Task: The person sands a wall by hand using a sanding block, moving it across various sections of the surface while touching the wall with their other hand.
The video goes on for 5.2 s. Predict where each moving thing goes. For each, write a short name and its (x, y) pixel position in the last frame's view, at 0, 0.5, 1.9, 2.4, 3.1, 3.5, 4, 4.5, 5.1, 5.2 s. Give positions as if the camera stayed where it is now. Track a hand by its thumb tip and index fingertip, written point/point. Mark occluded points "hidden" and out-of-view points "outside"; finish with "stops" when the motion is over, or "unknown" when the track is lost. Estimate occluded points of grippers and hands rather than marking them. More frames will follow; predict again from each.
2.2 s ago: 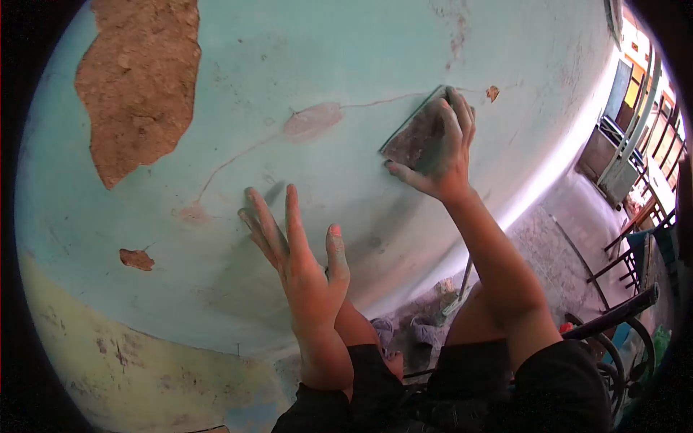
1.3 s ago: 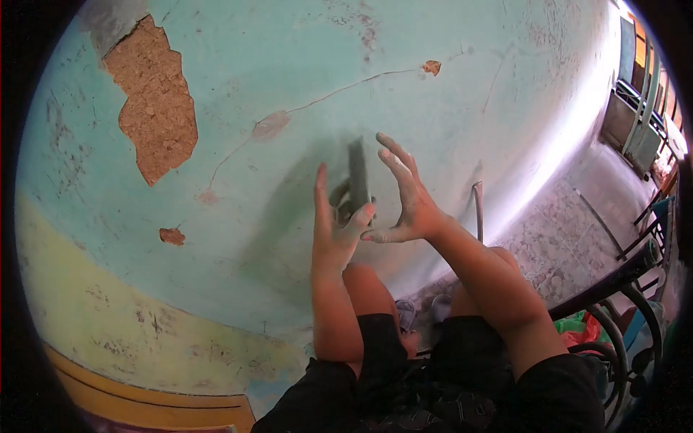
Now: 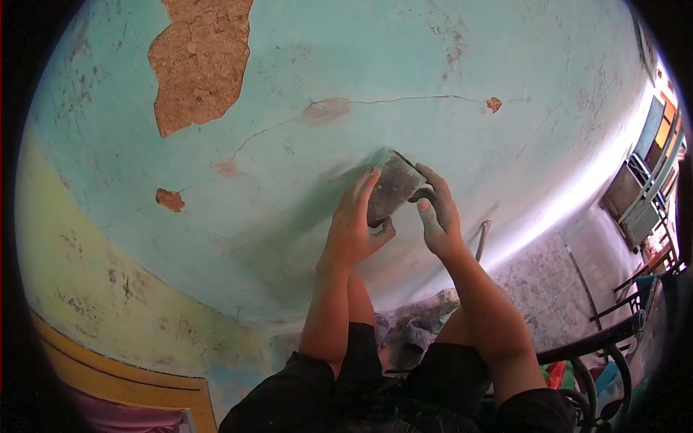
folded gray sandpaper: (393, 188) (392, 187) (373, 211) (378, 185) (374, 153) (402, 116) (384, 145) (401, 147) (382, 160) (404, 148)
left hand: (389, 222)/(374, 171) (391, 229)/(390, 179) (305, 195)/(291, 178) (292, 200)/(270, 181) unknown
right hand: (413, 201)/(421, 167) (383, 223)/(405, 169) (364, 246)/(368, 190) (370, 215)/(370, 172) (371, 174)/(376, 128) (372, 157)/(390, 109) (373, 170)/(402, 121) (379, 179)/(402, 133) (373, 190)/(382, 150) (380, 180)/(401, 134)

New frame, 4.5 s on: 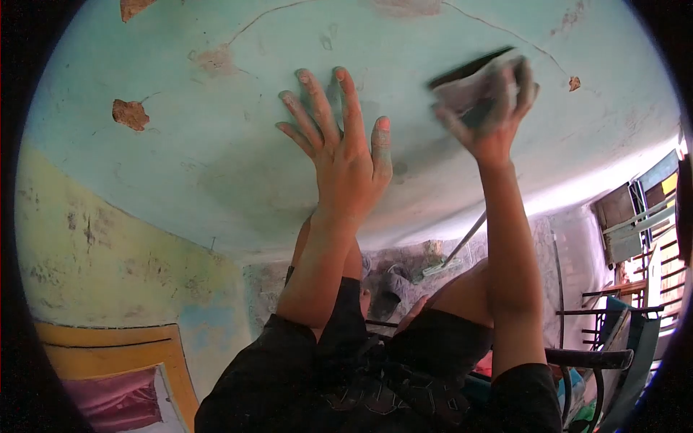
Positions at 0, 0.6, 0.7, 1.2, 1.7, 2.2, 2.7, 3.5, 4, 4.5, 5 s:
folded gray sandpaper: (476, 87) (446, 93) (480, 89) (487, 91) (469, 89) (500, 89) (468, 89) (504, 81) (473, 87) (472, 90) (520, 81)
left hand: (387, 123)/(343, 72) (391, 127)/(350, 74) (395, 130)/(352, 75) (410, 134)/(351, 78) (415, 140)/(358, 81) (422, 148)/(362, 84) (421, 150)/(370, 86) (413, 157)/(375, 91) (413, 158)/(379, 92) unknown
right hand: (429, 114)/(492, 71) (418, 127)/(458, 81) (433, 117)/(489, 72) (446, 113)/(498, 71) (436, 121)/(487, 76) (454, 106)/(516, 72) (435, 119)/(487, 76) (457, 106)/(520, 71) (431, 117)/(489, 70) (443, 114)/(503, 73) (462, 93)/(535, 69)

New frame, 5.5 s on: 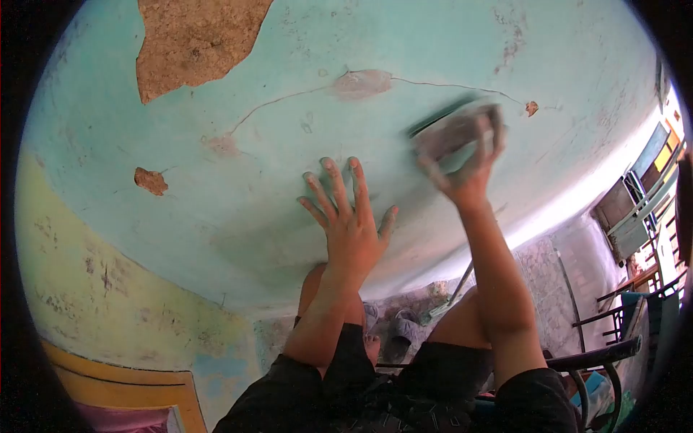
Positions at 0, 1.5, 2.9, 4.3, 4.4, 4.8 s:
folded gray sandpaper: (453, 129) (464, 108) (434, 134) (440, 138) (414, 143) (405, 144)
right hand: (419, 154)/(479, 114) (415, 134)/(484, 95) (406, 168)/(451, 122) (413, 166)/(473, 119) (403, 174)/(449, 122) (394, 173)/(436, 120)

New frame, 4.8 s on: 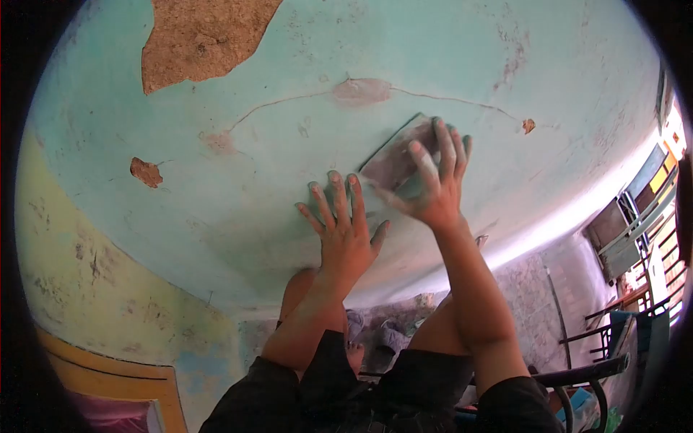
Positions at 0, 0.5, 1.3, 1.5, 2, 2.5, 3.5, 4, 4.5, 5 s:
folded gray sandpaper: (400, 155) (439, 142) (416, 154) (459, 146) (474, 150) (420, 160) stops
right hand: (387, 183)/(431, 132) (406, 166)/(463, 124) (402, 182)/(448, 135) (422, 169)/(482, 137) (437, 171)/(504, 139) (394, 190)/(441, 147) (386, 190)/(429, 144) (387, 186)/(427, 144) (388, 186)/(426, 143) (386, 188)/(435, 145)

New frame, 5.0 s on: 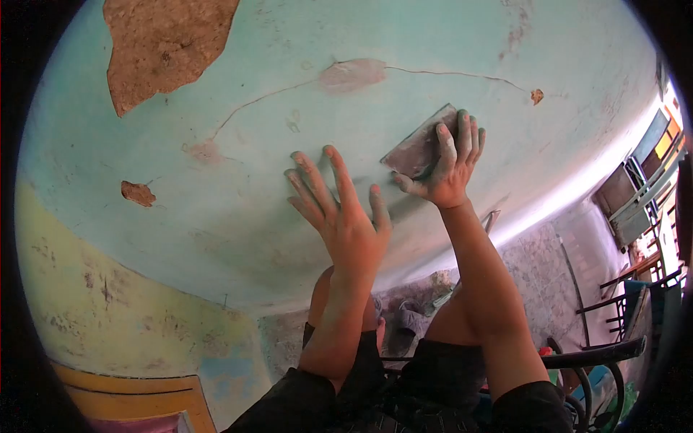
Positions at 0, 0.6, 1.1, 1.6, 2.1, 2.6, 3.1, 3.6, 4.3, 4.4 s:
folded gray sandpaper: (420, 145) (427, 146) (432, 147) (432, 147) (431, 148) (429, 147) (456, 94) (406, 106) (399, 126) (414, 112)
left hand: (375, 189)/(329, 148) (383, 188)/(333, 143) (399, 169)/(339, 138) (397, 160)/(329, 137) unknown

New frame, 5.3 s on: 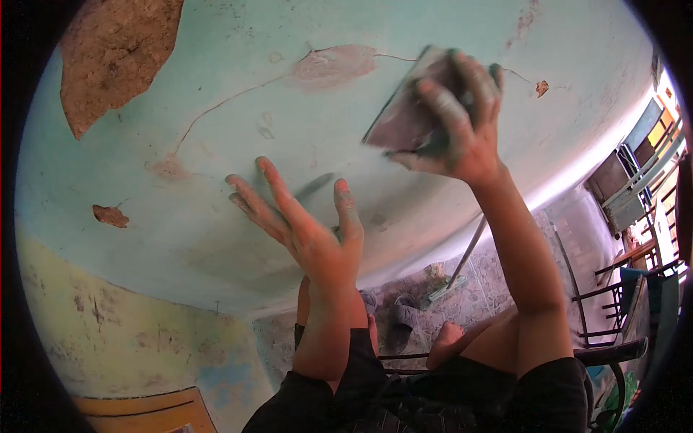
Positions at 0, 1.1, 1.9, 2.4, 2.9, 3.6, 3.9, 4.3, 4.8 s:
folded gray sandpaper: (412, 104) (401, 115) (455, 68) (419, 89) (416, 98) (421, 96) (406, 115) (432, 93) (414, 101)
right hand: (392, 156)/(406, 96) (397, 156)/(411, 92) (413, 124)/(442, 58) (397, 143)/(425, 68) (408, 139)/(434, 63) (410, 148)/(421, 82) (403, 160)/(412, 106) (402, 146)/(434, 78) (398, 148)/(441, 76)

